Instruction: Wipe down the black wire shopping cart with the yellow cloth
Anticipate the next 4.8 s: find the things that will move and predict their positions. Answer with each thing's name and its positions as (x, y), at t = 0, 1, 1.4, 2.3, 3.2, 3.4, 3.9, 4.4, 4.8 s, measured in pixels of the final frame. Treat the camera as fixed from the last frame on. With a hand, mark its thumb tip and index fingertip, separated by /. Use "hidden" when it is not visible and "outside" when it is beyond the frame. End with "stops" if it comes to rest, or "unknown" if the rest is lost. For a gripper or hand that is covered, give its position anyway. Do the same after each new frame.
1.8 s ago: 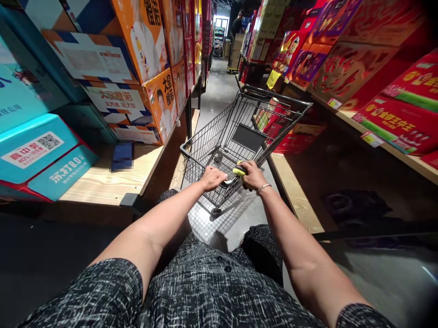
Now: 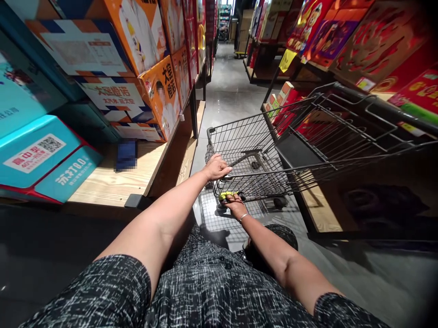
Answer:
black wire shopping cart: (281, 155) (288, 155) (282, 157) (268, 155) (271, 150) (278, 150) (279, 147) (271, 150) (270, 149)
yellow cloth: (228, 196) (255, 163) (320, 160) (224, 186) (233, 187) (236, 183) (273, 154) (274, 150) (322, 150)
left hand: (231, 169)/(222, 176) (215, 168)/(224, 152) (217, 167)/(221, 161) (214, 159)/(208, 165) (214, 157)/(213, 161) (212, 156)/(211, 161) (226, 162)/(228, 158) (223, 160)/(222, 158) (226, 160)/(227, 154)
right hand: (228, 206)/(222, 208) (260, 180)/(248, 169) (309, 172)/(306, 158) (222, 195)/(217, 195) (230, 195)/(224, 193) (236, 191)/(228, 189) (260, 169)/(255, 155) (278, 163)/(268, 153) (316, 166)/(312, 150)

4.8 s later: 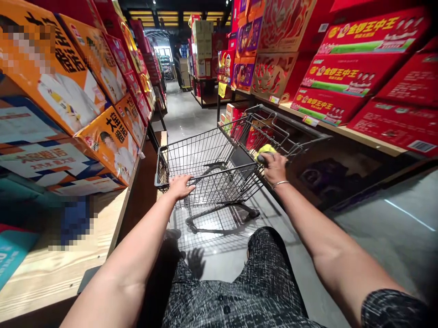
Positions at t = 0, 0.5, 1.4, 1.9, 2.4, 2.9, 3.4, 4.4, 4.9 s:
black wire shopping cart: (229, 164) (232, 165) (227, 160) (226, 160) (226, 163) (221, 164) (220, 160) stops
yellow cloth: (266, 153) (227, 185) (242, 179) (235, 191) (235, 163) (267, 156) (229, 192) (232, 199) (298, 152)
left hand: (196, 185)/(195, 179) (207, 182)/(206, 174) (206, 182)/(206, 174) (205, 181)/(204, 174) (208, 183)/(207, 174) (199, 179)/(199, 174) (228, 176)/(227, 164) (218, 173)/(217, 166) (217, 173)/(216, 166)
right hand: (267, 167)/(260, 155) (230, 197)/(220, 192) (243, 189)/(235, 184) (237, 199)/(230, 198) (234, 178)/(226, 167) (266, 169)/(259, 159) (236, 203)/(226, 197) (233, 207)/(224, 204) (293, 166)/(293, 156)

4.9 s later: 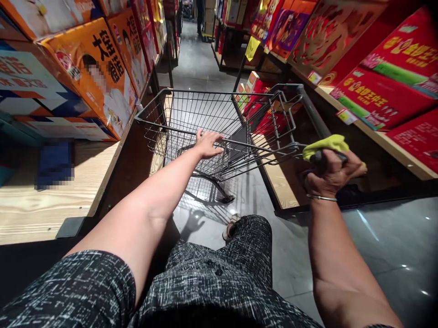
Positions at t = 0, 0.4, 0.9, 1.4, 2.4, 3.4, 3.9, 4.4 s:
black wire shopping cart: (229, 135) (228, 138) (225, 137) (222, 140) (205, 144) (197, 140) (181, 132) (186, 136)
yellow cloth: (327, 148) (274, 147) (356, 137) (318, 152) (230, 180) (256, 118) hidden hidden
left hand: (223, 149)/(224, 141) (237, 155)/(242, 140) (239, 159)/(247, 143) (232, 168)/(238, 143) (194, 158)/(201, 140) (212, 167)/(190, 124) (202, 165)/(182, 123) (197, 163)/(178, 120)
right hand: (313, 162)/(317, 151) (265, 163)/(259, 153) (350, 156)/(350, 138) (317, 163)/(315, 151) (229, 195)/(224, 174) (261, 117)/(258, 112) unknown

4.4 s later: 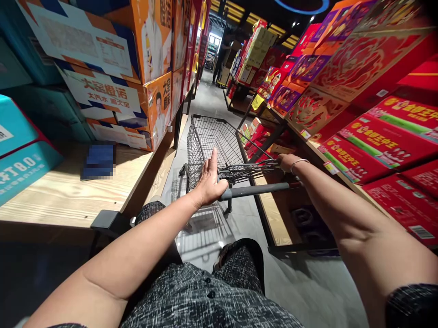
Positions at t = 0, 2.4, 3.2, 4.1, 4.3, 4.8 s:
black wire shopping cart: (219, 159) hidden (246, 153) (239, 156) (236, 156) (229, 153)
yellow cloth: hidden (258, 161) (218, 150) (271, 165) (261, 164) (263, 152)
right hand: (278, 167)/(280, 162) (259, 175)/(252, 165) (219, 165)/(208, 156) (271, 175)/(267, 166) (264, 176)/(259, 166) (264, 157)/(267, 150)

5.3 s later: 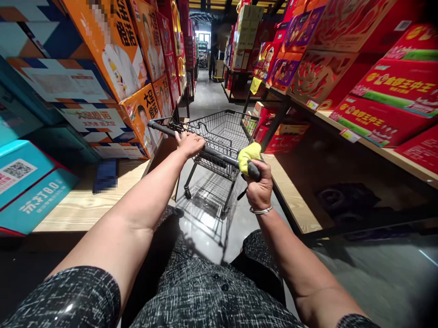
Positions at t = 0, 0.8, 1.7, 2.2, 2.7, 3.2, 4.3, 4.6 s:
black wire shopping cart: (216, 146) (219, 147) (223, 150) (225, 152) (223, 154) (224, 159) (236, 174) (237, 179)
yellow cloth: (249, 158) (224, 153) (226, 156) (236, 164) (229, 158) (219, 156) (225, 166) (219, 155)
left hand: (202, 140)/(205, 147) (193, 138)/(194, 137) (196, 154)/(191, 135) (189, 153)/(190, 135) (179, 144)/(174, 128) (168, 159)/(152, 146) (188, 138)/(167, 130) (198, 149)/(177, 136)
right hand: (245, 170)/(247, 159) (233, 162)/(224, 153) (223, 171)/(224, 157) (239, 177)/(233, 167) (235, 163)/(229, 155) (221, 161)/(222, 153) (229, 173)/(229, 169) (222, 160)/(220, 154)

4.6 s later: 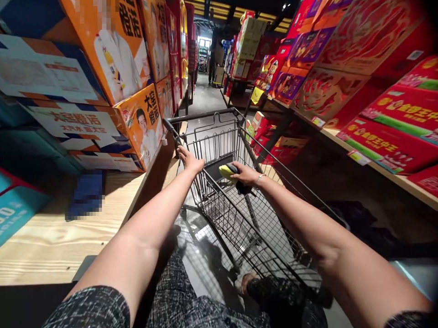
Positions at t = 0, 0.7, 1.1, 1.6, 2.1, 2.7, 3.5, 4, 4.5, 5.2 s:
black wire shopping cart: (246, 200) (236, 194) (238, 196) (237, 194) (237, 191) (238, 190) (237, 193) (237, 195) (236, 198) (239, 190)
yellow cloth: (227, 171) (216, 175) (209, 135) (223, 177) (232, 144) (246, 139) (250, 169) (261, 164) (256, 202) (221, 194)
left hand: (204, 163)/(180, 146) (204, 159)/(202, 154) (204, 163)/(199, 141) (202, 159)/(192, 136) (203, 159)/(194, 139) (203, 159)/(197, 140) (204, 159)/(199, 142) (205, 158)/(201, 142) stops
right hand: (231, 178)/(228, 170) (219, 183)/(210, 179) (213, 144)/(204, 136) (227, 184)/(218, 182) (233, 156)/(227, 147) (246, 151)/(243, 140) (249, 175)/(244, 176) (255, 172)/(251, 173) (258, 213)/(250, 208) (219, 202)/(213, 198)

